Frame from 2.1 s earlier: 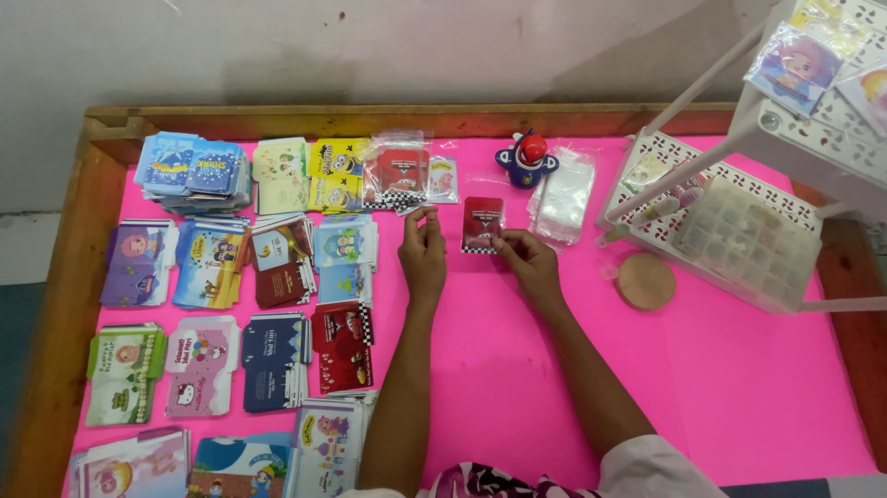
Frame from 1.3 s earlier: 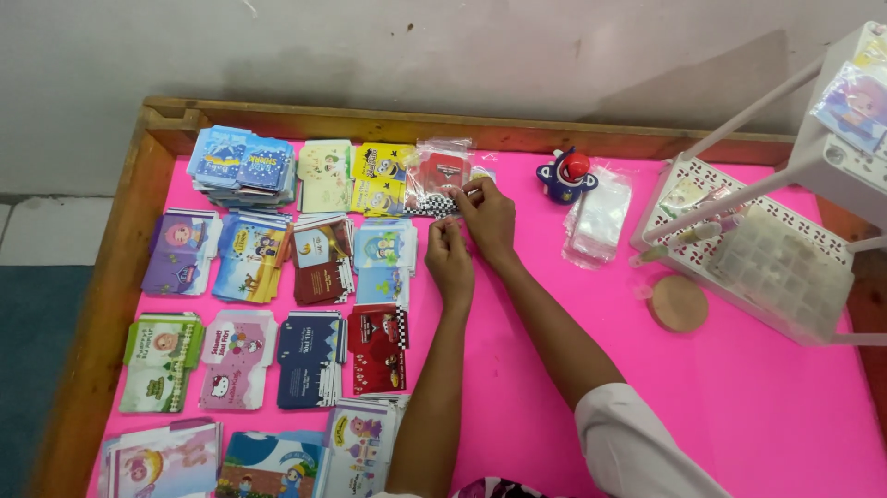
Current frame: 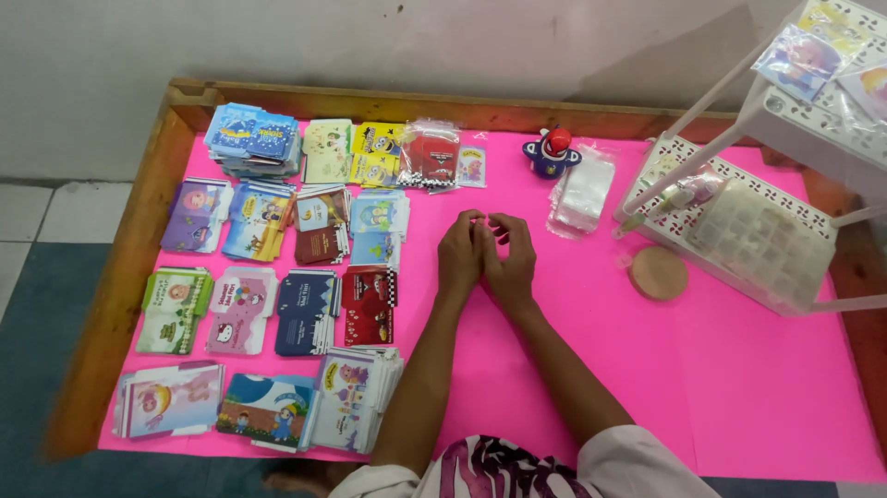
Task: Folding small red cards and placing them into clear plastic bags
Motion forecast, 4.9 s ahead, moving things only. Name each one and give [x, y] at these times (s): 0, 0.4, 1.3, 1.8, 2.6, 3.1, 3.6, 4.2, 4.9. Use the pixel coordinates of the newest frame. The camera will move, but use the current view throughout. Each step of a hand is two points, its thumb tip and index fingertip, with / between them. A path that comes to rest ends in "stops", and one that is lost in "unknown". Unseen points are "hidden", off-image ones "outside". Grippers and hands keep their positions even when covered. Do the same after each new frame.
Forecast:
red foldable card with white back: [370, 307] [370, 307] [414, 289] [531, 239] [524, 232] [532, 226] [533, 224] [534, 221] [530, 217]
small glue bottle: [629, 224] [629, 224] [629, 224] [629, 224] [629, 224] [629, 224] [671, 230] [559, 234] [543, 241]
left hand: [481, 224]/[482, 219] [462, 252]/[454, 244] [408, 258]/[406, 237] [519, 220]/[524, 210] [500, 232]/[522, 218] [510, 232]/[518, 214] [517, 230]/[516, 211] [531, 255]/[518, 209] [513, 253]/[513, 208]
right hand: [483, 231]/[488, 218] [442, 238]/[440, 231] [428, 269]/[437, 261] [553, 227]/[555, 214] [569, 251]/[553, 243] [532, 262]/[536, 246] [653, 227]/[696, 228] [563, 234]/[559, 219] [537, 245]/[546, 231]

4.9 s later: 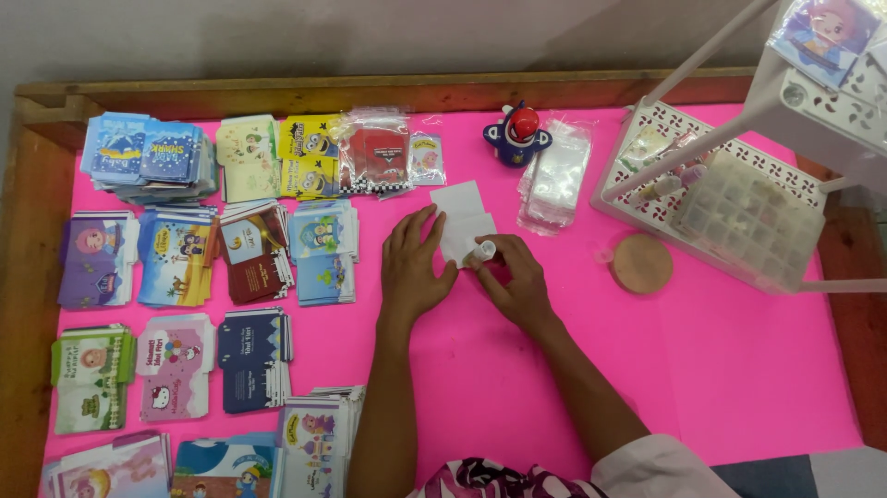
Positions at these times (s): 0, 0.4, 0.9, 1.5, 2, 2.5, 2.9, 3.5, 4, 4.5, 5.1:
small glue bottle: [480, 255] [501, 244] [474, 259] [472, 262] [506, 238] [497, 245] stops
left hand: [452, 267]/[443, 217] [450, 268]/[443, 217] [438, 249]/[442, 216] [453, 248]/[442, 216] [442, 252]/[445, 218] [443, 252]/[446, 218] [442, 251]/[446, 218] [442, 251]/[446, 218] [457, 245]/[458, 217] [480, 256]/[478, 246] [478, 255]/[474, 250]
right hand: [473, 261]/[480, 243] [494, 251]/[497, 234] [471, 265]/[471, 249] [469, 269]/[469, 252] [501, 244]/[505, 227] [493, 255]/[493, 233] [491, 251]/[493, 227] [491, 248]/[495, 228] [514, 238]/[519, 220] [507, 238]/[505, 218] [504, 239]/[505, 218]

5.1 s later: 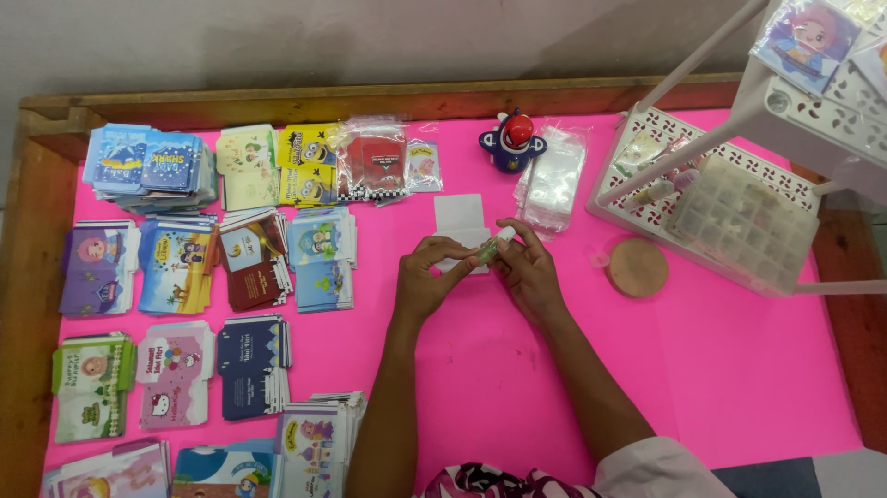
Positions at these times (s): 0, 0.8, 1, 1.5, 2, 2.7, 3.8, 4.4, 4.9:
small glue bottle: [495, 246] [491, 251] [488, 252] [518, 233] [490, 249] [473, 267] [585, 222] [604, 219] [599, 221]
left hand: [475, 260]/[471, 255] [474, 262]/[473, 253] [477, 265]/[469, 257] [472, 265]/[464, 234] [476, 280]/[465, 239] [466, 280]/[465, 238] [477, 266]/[465, 237] stops
right hand: [501, 243]/[501, 224] [500, 246]/[492, 231] [495, 248]/[494, 232] [510, 240]/[521, 223] [486, 254]/[487, 236] [466, 276]/[467, 259] [578, 226]/[594, 211] [583, 230]/[617, 214] [506, 259]/[505, 248]

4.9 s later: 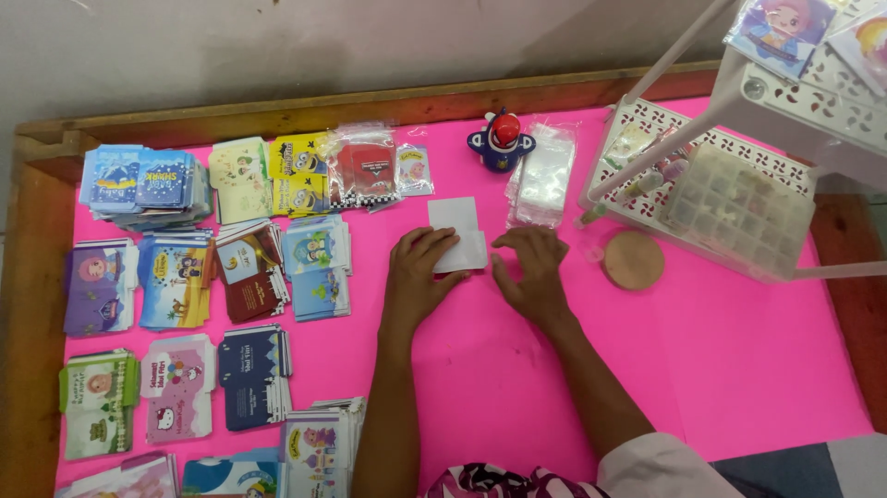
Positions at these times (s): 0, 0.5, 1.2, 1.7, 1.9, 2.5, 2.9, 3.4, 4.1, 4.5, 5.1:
left hand: [468, 272]/[456, 239] [457, 261]/[454, 241] [443, 269]/[455, 238] [460, 267]/[464, 255] [463, 269]/[464, 261] [455, 268]/[464, 237] [454, 273]/[464, 238] stops
right hand: [499, 257]/[498, 247] [478, 257]/[481, 254] [484, 251]/[493, 233] [489, 248]/[496, 244] [488, 247]/[494, 244] [467, 264]/[491, 223] [470, 261]/[494, 221] [483, 251]/[494, 224] [469, 262]/[495, 218] [482, 251]/[495, 220] [487, 247]/[495, 228]

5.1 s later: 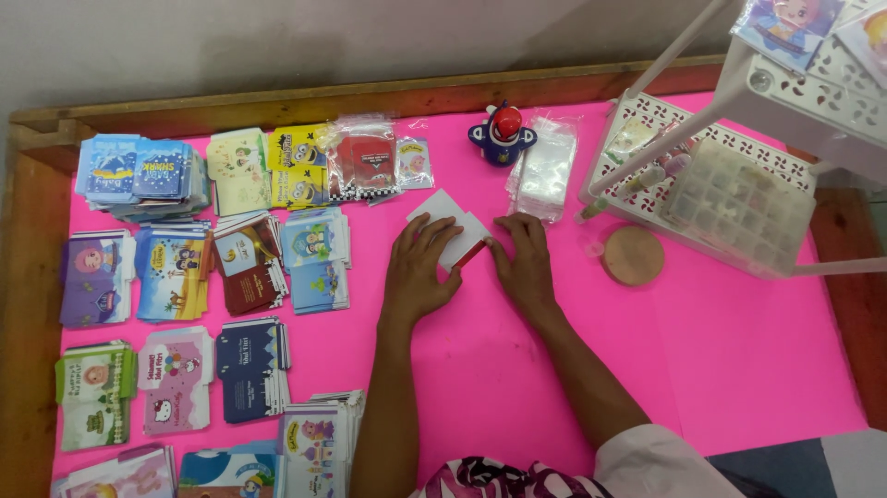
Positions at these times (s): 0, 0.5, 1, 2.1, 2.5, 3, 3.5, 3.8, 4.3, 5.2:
red foldable card with white back: [449, 230] [456, 266] stops
left hand: [454, 269]/[461, 230] [466, 263]/[466, 234] [459, 258]/[458, 236] [460, 255]/[460, 244] [452, 246]/[452, 243] [448, 239]/[445, 235] [449, 241]/[443, 233] [447, 240]/[443, 234] [451, 238]/[443, 233] [455, 238]/[442, 230]
right hand: [488, 240]/[496, 222] [498, 239]/[492, 229] [482, 255]/[483, 235] [482, 256]/[480, 246] [483, 257]/[481, 248] [487, 258]/[467, 242] [486, 259]/[465, 239] [485, 258]/[472, 244] [493, 258]/[483, 247] [492, 259]/[482, 247]

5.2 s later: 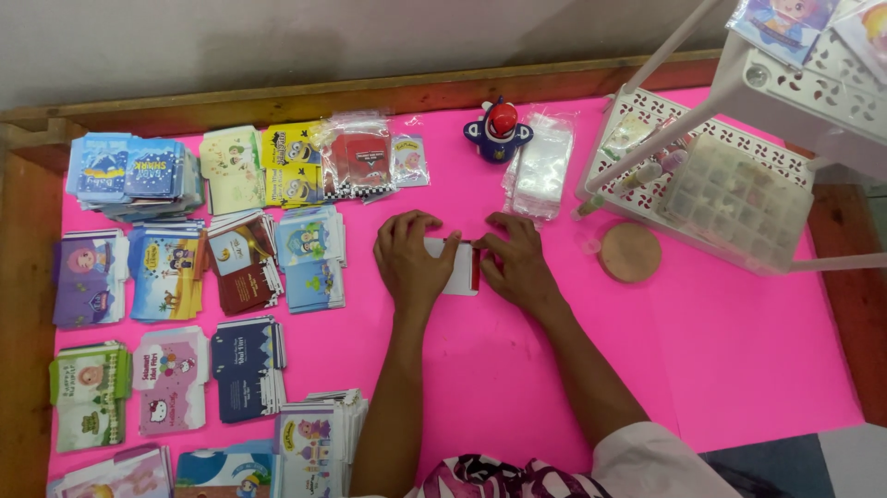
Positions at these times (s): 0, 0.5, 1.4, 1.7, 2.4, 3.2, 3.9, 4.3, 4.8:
red foldable card with white back: [448, 266] [446, 266] [446, 266] [445, 266] [445, 267] [468, 206] [464, 243] stops
left hand: [451, 236]/[438, 229] [450, 242]/[437, 228] [452, 242]/[443, 239] [455, 241]/[449, 239] [441, 236]/[443, 220] [458, 237]/[412, 194] [448, 237]/[450, 225] [441, 240]/[456, 232] [447, 237]/[451, 224]
right hand: [488, 257]/[478, 246] [489, 257]/[472, 239] [499, 246]/[482, 234] [481, 247]/[479, 243] [477, 254]/[478, 244] [495, 235]/[498, 227] [490, 240]/[488, 230] stops

